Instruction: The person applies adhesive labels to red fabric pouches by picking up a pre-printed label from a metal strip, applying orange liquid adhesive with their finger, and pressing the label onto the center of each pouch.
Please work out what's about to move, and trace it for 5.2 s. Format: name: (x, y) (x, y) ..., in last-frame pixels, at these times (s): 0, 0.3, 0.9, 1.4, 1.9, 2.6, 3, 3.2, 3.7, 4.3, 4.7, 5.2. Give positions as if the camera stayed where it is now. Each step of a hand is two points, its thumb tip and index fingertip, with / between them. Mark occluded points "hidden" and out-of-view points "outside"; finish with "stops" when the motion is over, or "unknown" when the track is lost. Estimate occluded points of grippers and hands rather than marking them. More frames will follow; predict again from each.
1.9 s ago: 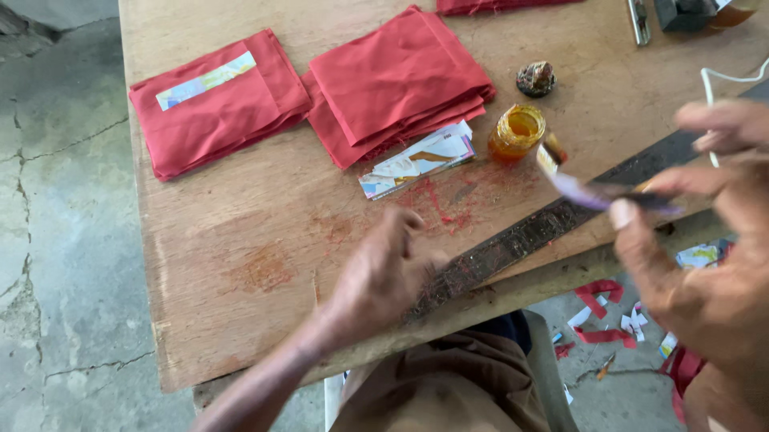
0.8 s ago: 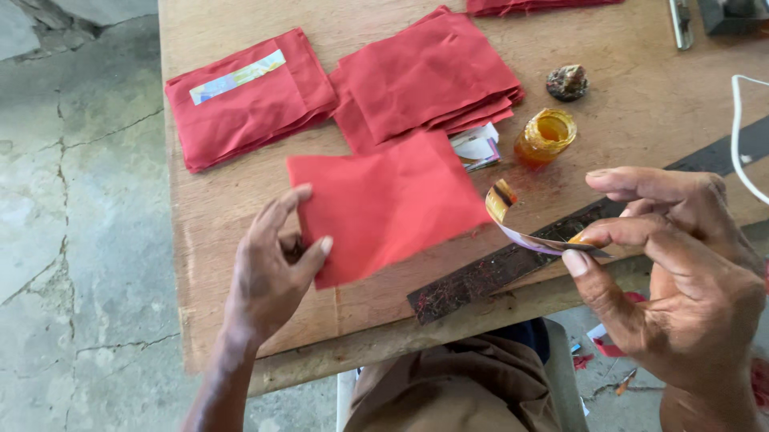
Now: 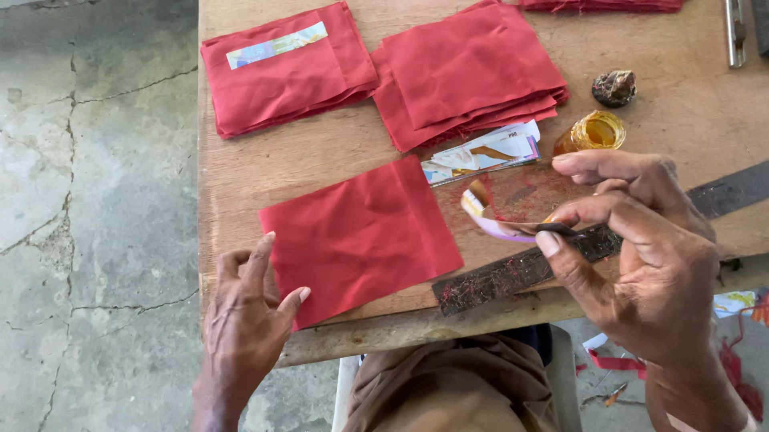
white paper label with purple edge: (502, 230) (455, 252) (380, 196) (338, 213) (335, 214) (338, 214) (338, 214) (338, 214) (337, 215) (339, 211) (339, 212) (333, 215)
left hand: (303, 292)/(262, 232) (350, 276)/(326, 209) (319, 232)/(311, 233) (296, 235)/(287, 238) (295, 235)/(288, 243) (255, 223)/(217, 205) (245, 224)/(210, 204) (281, 230)/(220, 202) (292, 230)/(222, 193) (358, 251)/(299, 210) (341, 262)/(288, 217) (278, 233)/(234, 182)
right hand: (541, 237)/(553, 213) (496, 254)/(499, 233) (457, 175)/(453, 165) (389, 194)/(397, 190) (387, 197)/(395, 193) (451, 164)/(435, 128) (451, 189)/(445, 152) (397, 213)/(392, 169) (389, 235)/(398, 174) (403, 227)/(398, 176) (371, 243)/(359, 187) (380, 219)/(377, 127)

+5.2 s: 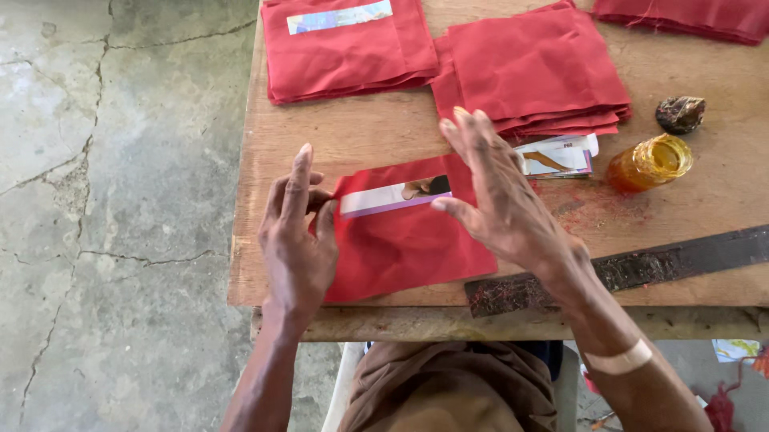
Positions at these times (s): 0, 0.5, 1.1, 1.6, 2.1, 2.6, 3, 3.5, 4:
white paper label with purple edge: (394, 196) (375, 211) (371, 178) (408, 206) (501, 136) (437, 118) (398, 107) (347, 1) (342, 7)
red fabric pouch: (401, 228) (381, 242) (352, 207) (438, 210) (544, 164) (443, 215) (395, 136) (351, 20) (346, 22)
left hand: (332, 205)/(304, 145) (371, 217)/(271, 111) (291, 180)/(187, 128) (420, 207)/(336, 58) (385, 170)/(381, 116) (402, 206)/(404, 176) (312, 136)/(279, 92) (286, 32)/outside (292, 38)/outside
right hand: (436, 208)/(455, 114) (368, 228)/(347, 105) (434, 174)/(452, 70) (453, 170)/(490, 69) (594, 134)/outside (466, 201)/(479, 89) (480, 112)/(499, 34) outside (414, 59)/outside

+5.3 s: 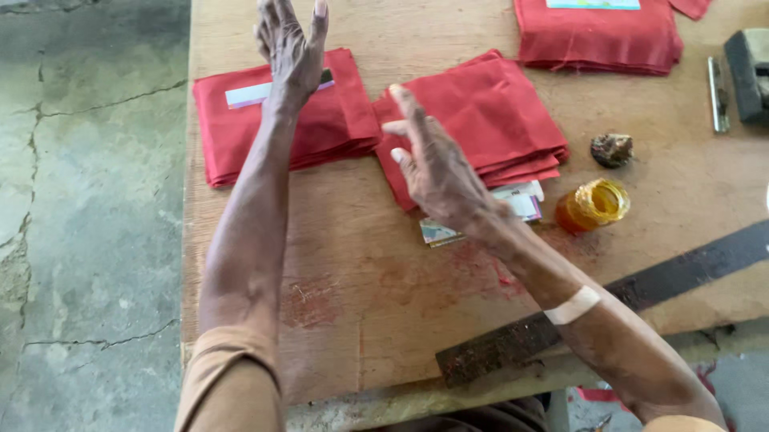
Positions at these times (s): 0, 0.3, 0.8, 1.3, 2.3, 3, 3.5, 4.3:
white paper label with brown stripe: (511, 202) (511, 202) (538, 227) (548, 225) (738, 362) (713, 354) (722, 379) (693, 392)
left hand: (327, 3)/outside (441, 129)/(440, 112) (471, 204)/(476, 191) (464, 194)/(497, 136) (500, 250)/(529, 190) (503, 263)/(524, 243) (512, 269)/(532, 254) (511, 289)/(528, 271)
right hand: (393, 152)/(399, 82) (494, 154)/(517, 88) (620, 235)/(648, 151) (621, 261)/(630, 189) (719, 115)/(727, 102) (609, 131)/(672, 77) (639, 122)/(674, 80) (609, 252)/(620, 194)

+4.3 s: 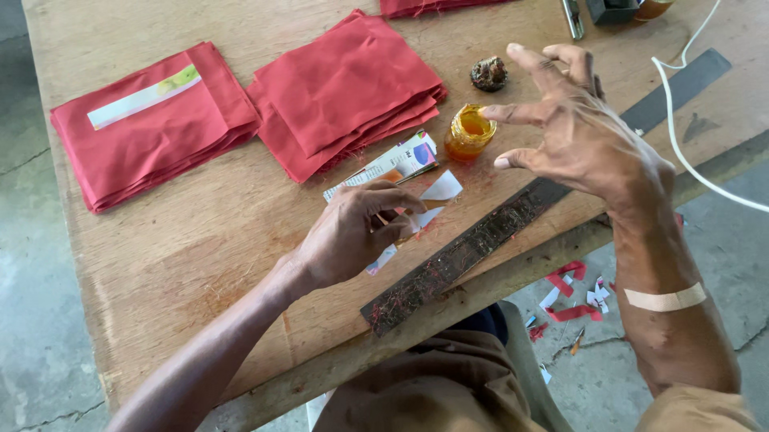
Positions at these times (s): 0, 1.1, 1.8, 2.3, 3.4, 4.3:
white paper label with brown stripe: (415, 222) (480, 220) (493, 234) (493, 265) (485, 269) (480, 264)
long dark metal ruler: (547, 192) (571, 181) (581, 208) (588, 203) stops
left hand: (408, 230)/(420, 209) (447, 305)/(465, 236) (451, 313)/(480, 248) (480, 280)/(496, 250) (449, 271)/(464, 251) (423, 260)/(426, 238)
right hand: (495, 175)/(492, 121) (542, 169)/(569, 118) (561, 210)/(600, 160) (544, 317)/(557, 233) (489, 344)/(495, 255) (511, 312)/(534, 228)

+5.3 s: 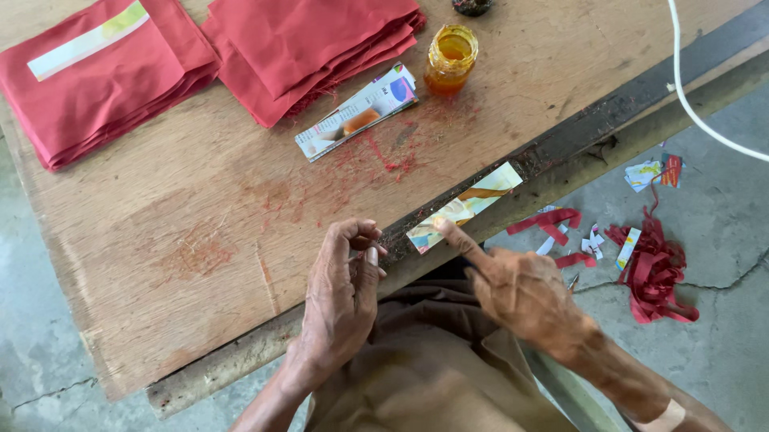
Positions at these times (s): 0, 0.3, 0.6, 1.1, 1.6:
left hand: (372, 252)/(370, 230) (376, 253)/(373, 232) (382, 248)/(377, 229) (423, 267)/(429, 244) (426, 260)/(428, 247)
right hand: (467, 279)/(436, 222) (475, 276)/(427, 230) (470, 279)/(424, 234) (543, 234)/(515, 172) (497, 270)/(503, 203)

